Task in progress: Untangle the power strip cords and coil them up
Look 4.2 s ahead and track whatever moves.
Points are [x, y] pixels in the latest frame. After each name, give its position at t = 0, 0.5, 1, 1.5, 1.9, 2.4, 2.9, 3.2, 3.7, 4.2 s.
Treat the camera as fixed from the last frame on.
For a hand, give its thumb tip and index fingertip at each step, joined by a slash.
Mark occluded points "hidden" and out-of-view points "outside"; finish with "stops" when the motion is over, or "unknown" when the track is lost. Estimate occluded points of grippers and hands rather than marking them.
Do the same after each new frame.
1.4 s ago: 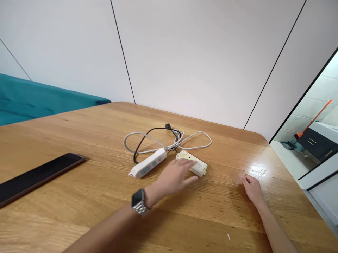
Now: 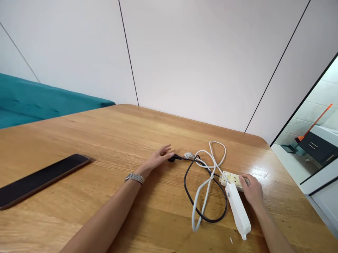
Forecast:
white and blue power strip with white cord: [238, 209] [238, 209] [238, 209] [238, 209] [237, 210] [233, 212] [230, 214] stops
left hand: [175, 150]/[171, 143] [190, 163]/[189, 148] [194, 163]/[199, 153] [205, 153]/[203, 154] [206, 153]/[208, 148] [209, 155]/[214, 153] [214, 158]/[216, 153] [216, 155]/[220, 149] [204, 155]/[208, 149] [198, 177]/[200, 174]
right hand: [241, 176]/[240, 178] [242, 176]/[240, 178] [242, 175]/[240, 177] [242, 175]/[240, 177] [241, 176]/[240, 177] [234, 169]/[232, 168] [223, 159]/[223, 158] [220, 161]/[218, 158] [220, 165]/[219, 163] [226, 174]/[229, 174]

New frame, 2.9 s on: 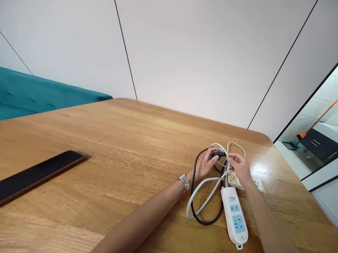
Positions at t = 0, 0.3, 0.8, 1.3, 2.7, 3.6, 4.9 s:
cream power strip with black cord: [245, 182] [245, 182] [242, 182] [240, 182] [241, 178] [244, 184] [252, 189]
white and blue power strip with white cord: [234, 215] [234, 215] [232, 214] [232, 214] [232, 214] [232, 214] [257, 210]
left hand: [217, 155]/[219, 151] [219, 152]/[223, 147] [206, 153]/[210, 146] [200, 175]/[203, 172] [190, 150]/[188, 150] [223, 166]/[220, 168] [210, 156]/[219, 153]
right hand: [227, 157]/[226, 156] [224, 159]/[222, 156] [224, 163]/[222, 161] [230, 172]/[232, 172] [232, 181]/[230, 170] [236, 186]/[236, 179] [258, 213]/[244, 185]

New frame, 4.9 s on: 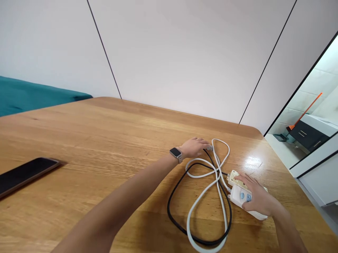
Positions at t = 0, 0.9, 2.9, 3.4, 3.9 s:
cream power strip with black cord: [242, 182] [258, 185] [287, 183] [288, 184] [289, 184]
white and blue power strip with white cord: [247, 201] [255, 201] [271, 187] stops
left hand: [200, 153]/[210, 149] [185, 153]/[185, 154] [135, 130]/[127, 137] [145, 158]/[139, 167] unknown
right hand: [247, 204]/[234, 179] [224, 169]/[222, 161] [255, 179]/[257, 171] [259, 168]/[258, 168] [258, 169]/[258, 170]

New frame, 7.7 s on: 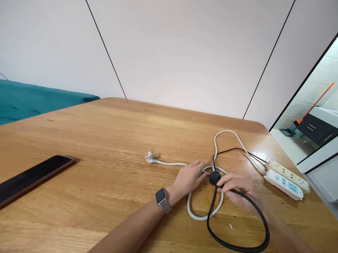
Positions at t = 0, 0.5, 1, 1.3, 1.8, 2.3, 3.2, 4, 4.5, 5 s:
white and blue power strip with white cord: [284, 185] [284, 183] [285, 184] [285, 183] [289, 184] [290, 184] [287, 185] [275, 183] stops
left hand: [206, 174]/[210, 166] [216, 172]/[218, 173] [227, 168]/[220, 177] [212, 146]/[211, 148] [109, 98]/[113, 100] [194, 167]/[191, 166] [207, 150]/[206, 150] [178, 105]/[179, 105] [211, 100]/[215, 103] [210, 86]/[220, 86]
right hand: [227, 192]/[222, 196] [230, 211]/[216, 204] [224, 196]/[214, 188] [233, 182]/[230, 172] [234, 191]/[225, 189] [237, 167]/[232, 164] [242, 155]/[243, 150] [240, 183]/[239, 185] [234, 170]/[232, 168] [200, 167]/[199, 153]

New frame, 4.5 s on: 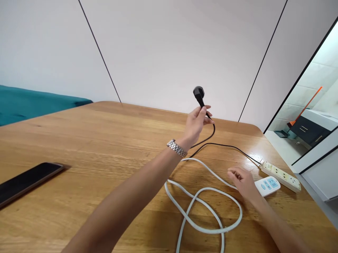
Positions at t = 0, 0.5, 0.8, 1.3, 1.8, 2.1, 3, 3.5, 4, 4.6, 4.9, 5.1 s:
cream power strip with black cord: [281, 176] [279, 175] [279, 176] [284, 176] [265, 171] [255, 169] [257, 167] [261, 166] [240, 171] [221, 162] [223, 158] [222, 153]
left hand: [206, 105]/[210, 107] [203, 92]/[212, 94] unknown
right hand: [230, 172]/[227, 171] [196, 171]/[195, 157] [210, 159]/[210, 157] [236, 133]/[235, 138] [225, 146]/[222, 148] [202, 164]/[204, 171] [222, 151]/[225, 155] [237, 131]/[237, 136] [212, 145]/[208, 134] [216, 172]/[218, 160] [226, 171]/[222, 157] [230, 156]/[218, 147]

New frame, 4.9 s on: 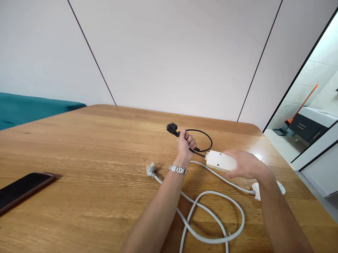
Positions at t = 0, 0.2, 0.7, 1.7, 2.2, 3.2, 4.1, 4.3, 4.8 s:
cream power strip with black cord: [224, 161] [223, 155] [221, 148] [224, 156] [219, 141] hidden [263, 152] stops
white and blue power strip with white cord: [269, 189] [269, 189] [269, 189] [269, 189] [269, 189] [269, 189] [269, 189] [269, 189] [265, 195]
left hand: [187, 126]/[184, 140] [197, 128]/[190, 141] [221, 147]/[216, 147] [219, 158]/[221, 148] [217, 144]/[211, 142] [221, 152]/[220, 151] [198, 167]/[197, 166] [172, 164]/[162, 174] [171, 169]/[163, 175]
right hand: [227, 174]/[223, 159] [231, 158]/[219, 149] [230, 150]/[214, 144] [223, 169]/[214, 155] [214, 147]/[212, 141] unknown

